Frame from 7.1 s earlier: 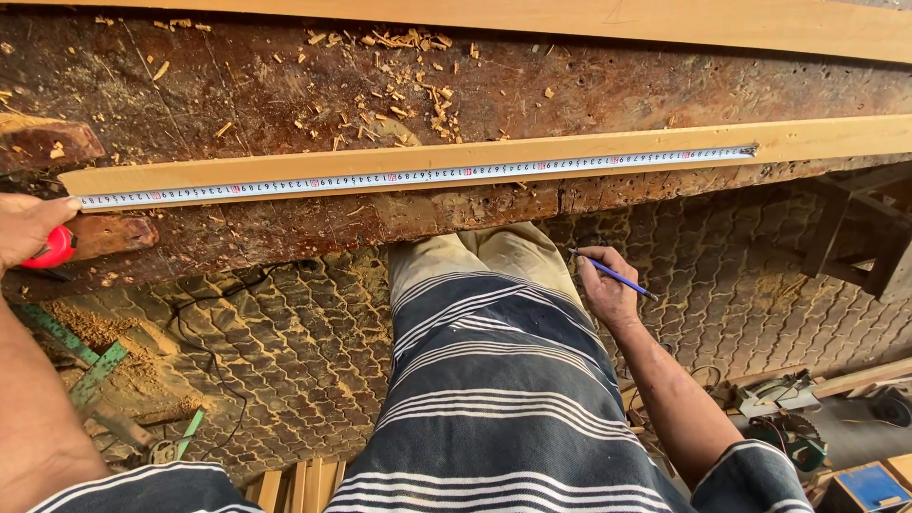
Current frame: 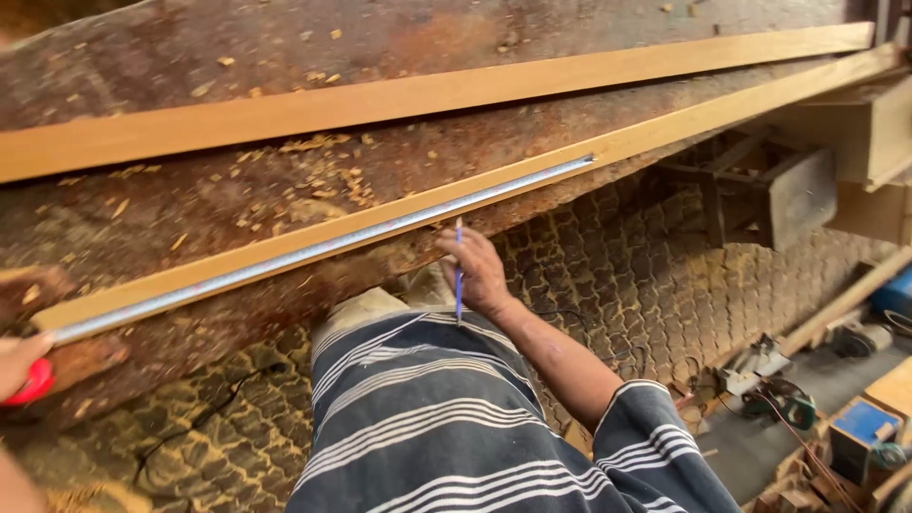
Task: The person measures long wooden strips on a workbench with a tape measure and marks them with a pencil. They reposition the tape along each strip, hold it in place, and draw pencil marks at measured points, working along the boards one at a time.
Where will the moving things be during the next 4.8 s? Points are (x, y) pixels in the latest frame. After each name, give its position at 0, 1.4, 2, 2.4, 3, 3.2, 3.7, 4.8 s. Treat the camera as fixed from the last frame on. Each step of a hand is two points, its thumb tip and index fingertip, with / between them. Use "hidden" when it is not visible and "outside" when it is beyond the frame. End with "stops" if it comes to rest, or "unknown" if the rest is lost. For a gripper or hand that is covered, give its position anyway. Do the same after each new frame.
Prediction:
red tape measure: (31, 380) (80, 365) (81, 362) (92, 358) (53, 366) (52, 366) (52, 361) (83, 354)
blue pencil: (459, 274) (499, 321) (422, 373) (304, 376) (309, 365) (314, 365) (328, 356) (238, 344)
left hand: (61, 327)/(43, 343) (94, 329)/(83, 335) (89, 327)/(84, 333) (97, 322)/(92, 330) (61, 327)/(58, 341) (63, 326)/(57, 337) (64, 323)/(59, 328) (93, 320)/(85, 341)
right hand: (443, 263)/(440, 241) (471, 316)/(471, 316) (387, 356)/(388, 346) (264, 366)/(264, 355) (273, 353)/(269, 341) (276, 354)/(272, 342) (291, 346)/(291, 339) (228, 335)/(214, 316)

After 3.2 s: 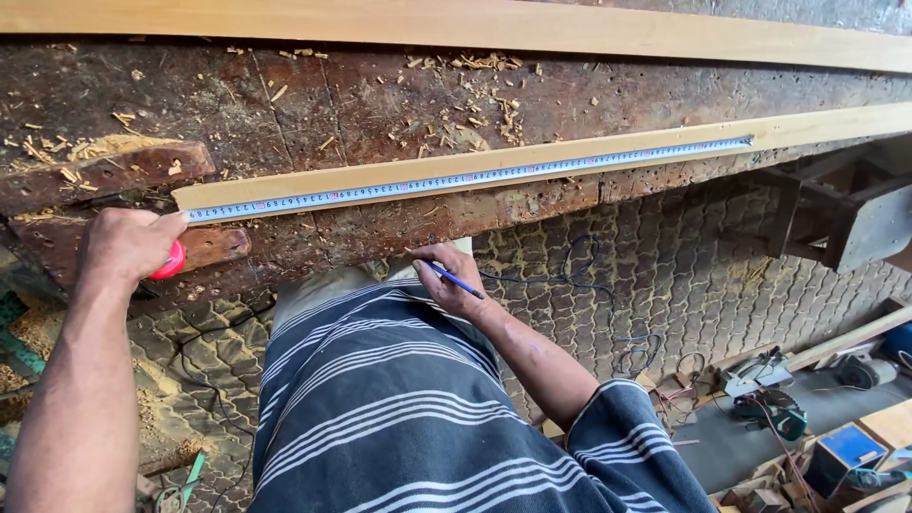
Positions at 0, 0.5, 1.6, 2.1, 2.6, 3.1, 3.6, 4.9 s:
red tape measure: (170, 259) (169, 254) (198, 251) (199, 256) (201, 251) (199, 243) (182, 252) (157, 250)
blue pencil: (455, 279) (466, 273) (386, 250) (387, 247) (386, 245) (383, 244) (402, 257) (482, 254)
left hand: (184, 217)/(171, 231) (185, 214)/(172, 221) (211, 216)/(199, 238) (221, 225)/(203, 235) (218, 218)/(202, 234) (218, 210)/(193, 224) (204, 216)/(181, 242) (176, 213)/(149, 239)
right hand: (417, 266)/(412, 254) (429, 259)/(428, 253) (373, 240)/(365, 219) (375, 239)/(369, 217) (372, 235)/(369, 213) (369, 237)/(366, 210) (385, 251)/(379, 222) (448, 227)/(447, 216)

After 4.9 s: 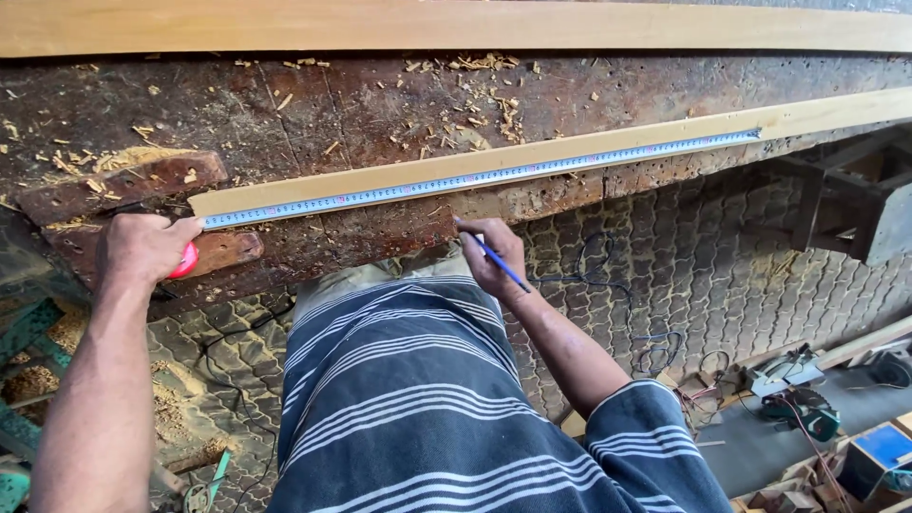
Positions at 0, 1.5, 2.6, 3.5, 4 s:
red tape measure: (184, 261) (157, 285) (173, 319) (221, 275) (212, 257)
blue pencil: (497, 261) (562, 194) (504, 200) (520, 190) (521, 187)
left hand: (201, 225)/(177, 250) (179, 251)/(151, 272) (215, 282)/(186, 304) (252, 231)/(242, 232) (248, 220)/(231, 237)
right hand: (463, 235)/(462, 224) (557, 184)/(555, 176) (490, 183)/(494, 176) (507, 172)/(512, 174) (511, 171)/(516, 175)

